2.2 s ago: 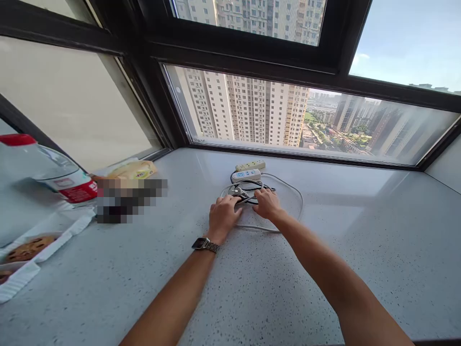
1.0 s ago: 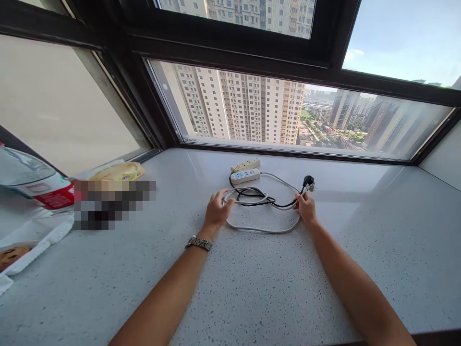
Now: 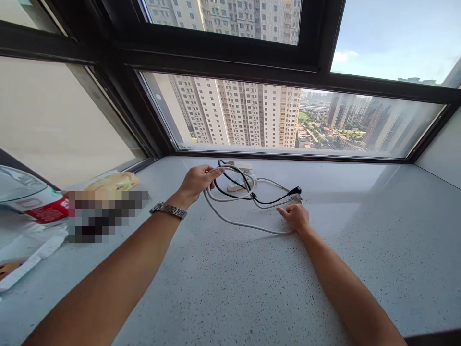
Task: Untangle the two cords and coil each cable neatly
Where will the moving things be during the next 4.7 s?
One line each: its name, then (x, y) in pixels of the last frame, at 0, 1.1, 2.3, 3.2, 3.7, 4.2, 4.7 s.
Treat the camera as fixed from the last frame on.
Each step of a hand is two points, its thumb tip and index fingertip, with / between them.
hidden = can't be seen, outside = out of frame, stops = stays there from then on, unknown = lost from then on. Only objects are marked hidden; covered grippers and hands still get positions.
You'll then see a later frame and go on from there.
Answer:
cream power strip with black cord: (239, 166) (225, 185) (220, 196) (231, 192) (226, 186) (219, 212) (216, 201)
white and blue power strip with grey cord: (240, 185) (243, 184) (243, 184) (247, 186) (257, 185) (252, 183) (245, 185)
left hand: (227, 170)/(216, 177) (229, 202)/(224, 211) (215, 189)/(212, 200) (218, 207)/(207, 225) (262, 209)/(266, 187) (260, 189)/(248, 193) (191, 119)/(188, 147)
right hand: (278, 207)/(290, 220) (267, 194)/(262, 203) (303, 195)/(303, 192) (273, 204)/(273, 196) (274, 207)/(275, 193) (278, 200)/(274, 197) (277, 190)/(274, 198)

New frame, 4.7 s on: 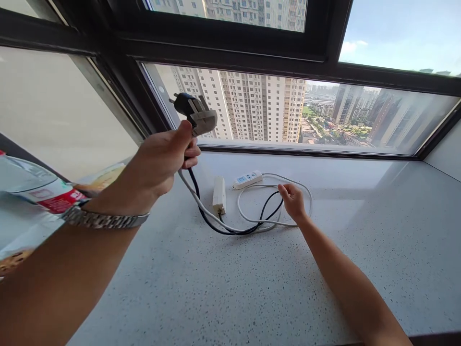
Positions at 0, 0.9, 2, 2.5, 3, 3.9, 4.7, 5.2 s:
cream power strip with black cord: (219, 195) (219, 186) (217, 185) (217, 184) (188, 201) (196, 199) (201, 196) (200, 196)
white and blue power strip with grey cord: (248, 180) (269, 211) (254, 177) stops
left hand: (192, 111)/(191, 140) (250, 60)/(274, 121) (246, 152)/(241, 168) (241, 177)/(238, 192) (237, 198)/(224, 209) (246, 186)/(241, 193) stops
right hand: (280, 185)/(278, 193) (270, 172)/(266, 181) (259, 231)/(257, 225) (252, 239)/(249, 229) (307, 230)/(315, 236) (367, 277)/(392, 291) (293, 261)/(293, 240) (427, 218)/(411, 223)

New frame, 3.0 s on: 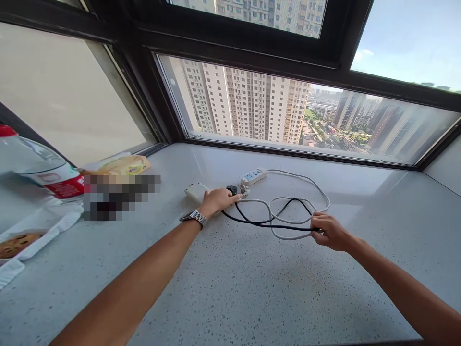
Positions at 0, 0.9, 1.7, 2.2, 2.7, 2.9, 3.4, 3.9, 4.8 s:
cream power strip with black cord: (198, 194) (207, 192) (208, 190) (205, 191) (206, 191) (207, 190) (207, 190) (211, 190) (218, 188)
white and blue power strip with grey cord: (253, 177) (255, 175) (256, 177) (256, 177) (256, 177) (257, 177) (221, 168) (201, 168) (201, 168)
left hand: (241, 195)/(228, 206) (251, 184)/(244, 191) (251, 184)/(245, 187) (252, 186)/(244, 188) (251, 189)/(245, 183) (260, 193)/(259, 182) (246, 170)/(232, 177) (274, 193)/(271, 183) (284, 218)/(268, 228)
right hand: (310, 231)/(318, 237) (369, 280)/(392, 295) (295, 261)/(295, 241) (427, 226)/(409, 231) (336, 214)/(333, 201) (329, 210)/(328, 211) (367, 211)/(368, 204) (378, 208)/(382, 200) unknown

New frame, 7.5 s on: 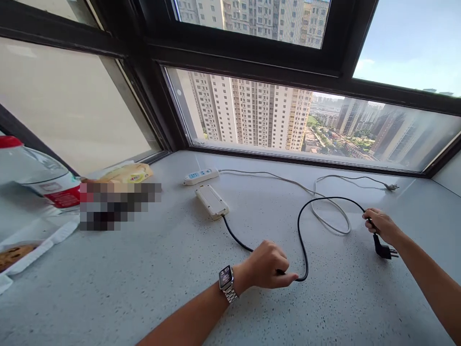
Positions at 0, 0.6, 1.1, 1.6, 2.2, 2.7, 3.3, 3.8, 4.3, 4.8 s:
cream power strip with black cord: (212, 201) (211, 201) (206, 200) (207, 201) (207, 201) (247, 217) (259, 221) (255, 223) (300, 225) (320, 226)
left hand: (295, 276)/(270, 271) (297, 272)/(275, 270) (288, 242)/(284, 226) (349, 216)/(339, 233) (261, 154)/(264, 171) (231, 165)/(235, 167) (320, 189)/(320, 209) (312, 178)/(304, 197) (228, 150)/(227, 165) (319, 182)/(311, 206)
right hand: (358, 216)/(360, 220) (343, 186)/(340, 191) (324, 194)/(331, 214) (341, 189)/(334, 202) (269, 255)/(273, 274) (347, 200)/(356, 210) (339, 188)/(332, 197) (288, 237)/(299, 233) (335, 202)/(343, 209) (341, 185)/(340, 196)

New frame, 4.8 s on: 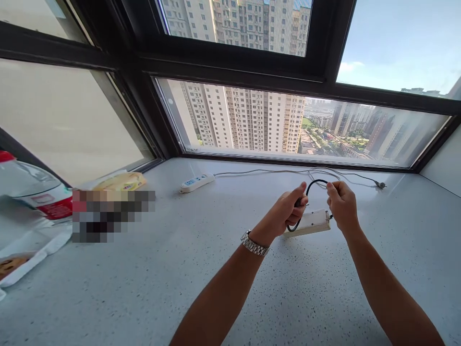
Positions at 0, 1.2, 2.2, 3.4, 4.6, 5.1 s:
cream power strip with black cord: (308, 223) hidden (270, 243) (281, 224) (295, 210) (377, 208)
left hand: (304, 181)/(299, 204) (286, 168)/(267, 194) (278, 178)/(267, 194) (276, 197)/(274, 206) (275, 196)/(276, 204) (272, 197)/(274, 202)
right hand: (327, 183)/(328, 193) (310, 197)/(319, 214) (283, 211)/(288, 220) (303, 224)/(289, 213) (276, 236)/(274, 223) (355, 213)/(357, 205)

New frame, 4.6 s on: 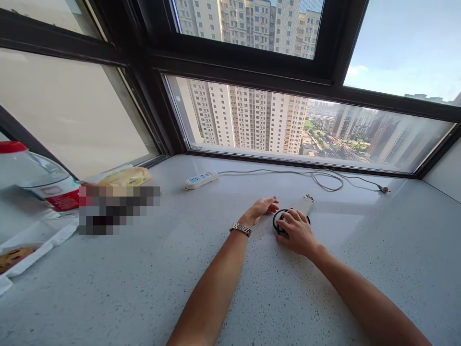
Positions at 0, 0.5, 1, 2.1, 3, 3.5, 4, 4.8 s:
cream power strip with black cord: (301, 210) (382, 212) (433, 222) stops
left hand: (278, 197)/(279, 204) (276, 197)/(277, 203) (277, 199)/(277, 204) (285, 206)/(283, 211) (283, 233)/(276, 235) (270, 222)/(266, 229) (222, 204)/(227, 203) (279, 225)/(285, 240)
right hand: (278, 236)/(276, 223) (357, 217)/(359, 209) (351, 203)/(351, 202) (297, 266)/(310, 273) (319, 223)/(325, 236) (267, 273)/(264, 250) (307, 281)/(317, 288) (284, 250)/(285, 259)

